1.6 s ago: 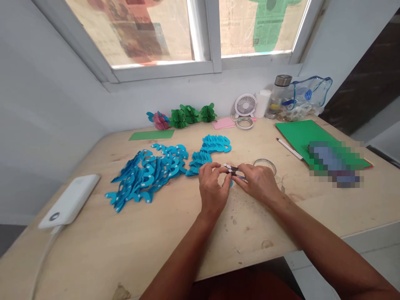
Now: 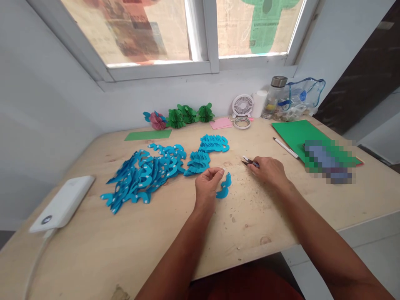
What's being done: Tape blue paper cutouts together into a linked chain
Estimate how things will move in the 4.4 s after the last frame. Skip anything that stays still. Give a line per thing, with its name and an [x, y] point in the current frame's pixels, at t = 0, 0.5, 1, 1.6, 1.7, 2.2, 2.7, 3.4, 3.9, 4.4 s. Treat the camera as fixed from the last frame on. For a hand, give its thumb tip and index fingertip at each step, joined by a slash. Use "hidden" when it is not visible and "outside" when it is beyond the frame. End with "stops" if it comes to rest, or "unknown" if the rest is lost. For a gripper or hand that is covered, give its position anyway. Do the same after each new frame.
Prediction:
wavy blue paper cutout: [225, 187] [225, 187] [225, 187] [225, 181] [223, 180] [226, 172] [233, 172] [227, 167] stops
left hand: [224, 172]/[222, 172] [231, 174]/[229, 176] [231, 174]/[230, 178] [220, 184]/[223, 181] [217, 182]/[220, 183] [223, 175]/[223, 179] [237, 182]/[234, 185] [230, 175]/[231, 177] [231, 175]/[230, 179] [231, 176]/[231, 180]
right hand: [250, 165]/[255, 167] [238, 170]/[234, 171] [234, 176]/[233, 178] [239, 167]/[239, 169] [237, 169]/[237, 171] [232, 177]/[226, 178] [238, 168]/[236, 174] [232, 177]/[234, 181] [235, 173]/[237, 177] [234, 172]/[237, 176]

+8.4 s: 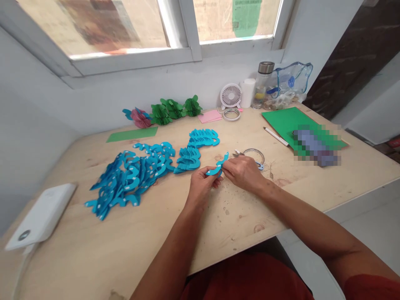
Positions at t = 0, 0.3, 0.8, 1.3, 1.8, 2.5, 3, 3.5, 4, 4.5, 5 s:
wavy blue paper cutout: [219, 166] [219, 166] [217, 168] [213, 162] [222, 162] [225, 160] [198, 157] [102, 183] hidden hidden hidden
wavy blue paper cutout: hidden hidden hidden hidden hidden hidden hidden hidden hidden [194, 162] [221, 160]
left hand: [224, 169]/[221, 173] [222, 169]/[221, 173] [219, 173]/[219, 177] [217, 165]/[215, 168] [228, 173]/[225, 164] [220, 167]/[222, 172] [196, 158]/[197, 167] [110, 187]/[105, 185] [194, 169]/[194, 168] [195, 169]/[194, 167] [222, 174]/[220, 171]
right hand: [224, 168]/[228, 172] [224, 168]/[227, 172] [224, 172]/[226, 176] [225, 164]/[226, 169] [224, 159]/[229, 167] [227, 154]/[231, 163] [231, 151]/[228, 159] [235, 149]/[233, 154] [233, 155]/[230, 158] [231, 155]/[228, 159] [221, 165]/[229, 172]

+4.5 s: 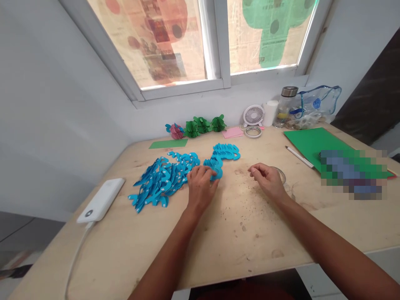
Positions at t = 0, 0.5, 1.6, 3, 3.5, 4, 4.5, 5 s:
wavy blue paper cutout: [216, 173] [242, 174] [240, 186] [241, 186] [239, 185] [237, 188] stops
left hand: [216, 180]/[216, 178] [242, 188]/[240, 184] [243, 184]/[240, 182] [242, 184]/[241, 181] [240, 183]/[240, 179] [239, 182]/[240, 184] [240, 184]/[240, 182] [239, 184]/[239, 181]
right hand: [251, 171]/[248, 174] [242, 179]/[249, 187] [263, 165]/[259, 165] [258, 162]/[257, 165] [244, 165]/[244, 169] [237, 176]/[238, 178] stops

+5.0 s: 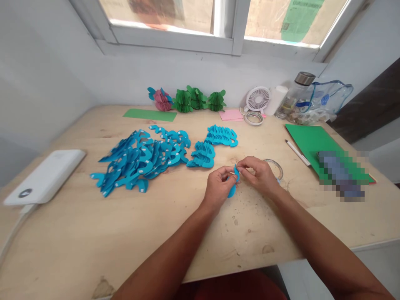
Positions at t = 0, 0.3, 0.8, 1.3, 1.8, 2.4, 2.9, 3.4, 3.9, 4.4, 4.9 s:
left hand: [239, 177]/[239, 173] [239, 176]/[239, 172] [238, 175]/[239, 172] [237, 172]/[235, 176] [237, 172]/[236, 177] [235, 172]/[236, 176] [233, 172]/[235, 176] [230, 173]/[233, 176] [232, 172]/[233, 176] stops

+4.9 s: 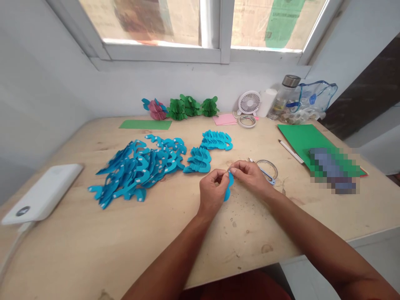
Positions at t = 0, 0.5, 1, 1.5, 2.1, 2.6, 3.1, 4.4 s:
wavy blue paper cutout: [229, 185] [233, 184] [232, 182] [232, 182] [232, 181] [227, 177] stops
left hand: [229, 174]/[230, 181] [235, 181]/[235, 182] [234, 180]/[233, 181] [234, 180]/[233, 181] [234, 180]/[234, 182] [228, 174]/[227, 171] [227, 172]/[228, 169] [229, 174]/[230, 175]
right hand: [231, 170]/[231, 175] [236, 167]/[235, 172] [256, 157]/[252, 158] [254, 160]/[252, 161] [256, 155]/[254, 158] [238, 164]/[235, 162] [234, 169]/[230, 168] [235, 164]/[234, 166]

